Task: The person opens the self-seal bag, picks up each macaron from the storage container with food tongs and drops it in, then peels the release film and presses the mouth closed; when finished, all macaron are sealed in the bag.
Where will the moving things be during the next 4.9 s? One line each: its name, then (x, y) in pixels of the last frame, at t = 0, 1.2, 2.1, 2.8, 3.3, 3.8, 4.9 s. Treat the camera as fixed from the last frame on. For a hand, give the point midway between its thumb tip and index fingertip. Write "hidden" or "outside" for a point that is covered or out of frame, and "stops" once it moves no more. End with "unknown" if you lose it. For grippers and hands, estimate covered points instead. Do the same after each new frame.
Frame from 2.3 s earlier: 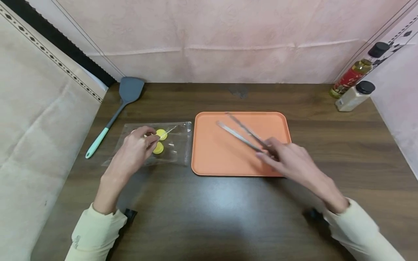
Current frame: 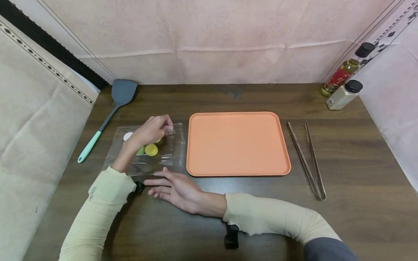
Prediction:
clear self-seal bag of macarons: (150, 150) (173, 177) (238, 187) (240, 191) (245, 187) (242, 185) (231, 194)
thin clear release film strip: hidden hidden (243, 159) (245, 172) (254, 163) (253, 161) (257, 149)
left hand: (169, 129) (176, 147) (207, 167) (217, 178) (220, 172) (225, 166) (212, 170)
right hand: (157, 170) (213, 192) (282, 178) (303, 183) (298, 178) (286, 152) (216, 161)

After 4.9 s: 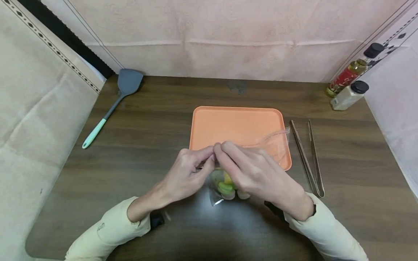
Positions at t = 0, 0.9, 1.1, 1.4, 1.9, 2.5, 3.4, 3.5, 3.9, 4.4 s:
clear self-seal bag of macarons: (232, 183) (231, 182) (231, 182) (231, 182) (231, 182) (236, 173) stops
thin clear release film strip: (260, 141) (260, 142) (261, 141) (266, 141) (268, 140) (237, 141) (296, 124) (300, 123) (318, 119) (363, 143)
left hand: (214, 161) (214, 159) (214, 160) (215, 158) (213, 159) (220, 149) (219, 151) (219, 151) stops
right hand: (220, 150) (216, 151) (218, 150) (217, 148) (215, 147) (242, 126) (330, 107) (337, 104) (356, 98) (359, 100)

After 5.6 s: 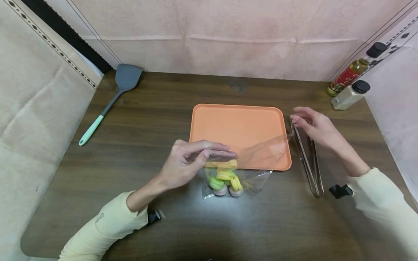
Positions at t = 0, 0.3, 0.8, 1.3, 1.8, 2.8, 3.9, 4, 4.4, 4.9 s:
left hand: (219, 151) (220, 151) (219, 150) (219, 144) (212, 143) (211, 159) (213, 141) (214, 141) (216, 144) (216, 144)
right hand: (291, 114) (295, 101) (274, 129) (269, 145) (271, 148) (282, 158) (222, 150) (226, 149) (245, 149) (258, 151)

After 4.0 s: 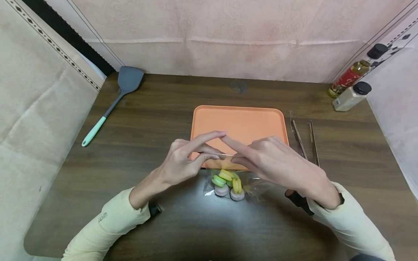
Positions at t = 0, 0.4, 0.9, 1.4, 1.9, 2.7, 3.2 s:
clear self-seal bag of macarons: (233, 178) (235, 177) (235, 176) (228, 177) (196, 175) (161, 144) (161, 133)
left hand: (214, 142) (216, 145) (216, 145) (206, 156) (166, 158) (139, 118) (141, 109)
right hand: (225, 150) (245, 150) (258, 152) (259, 159) (232, 164) (187, 116) (190, 112)

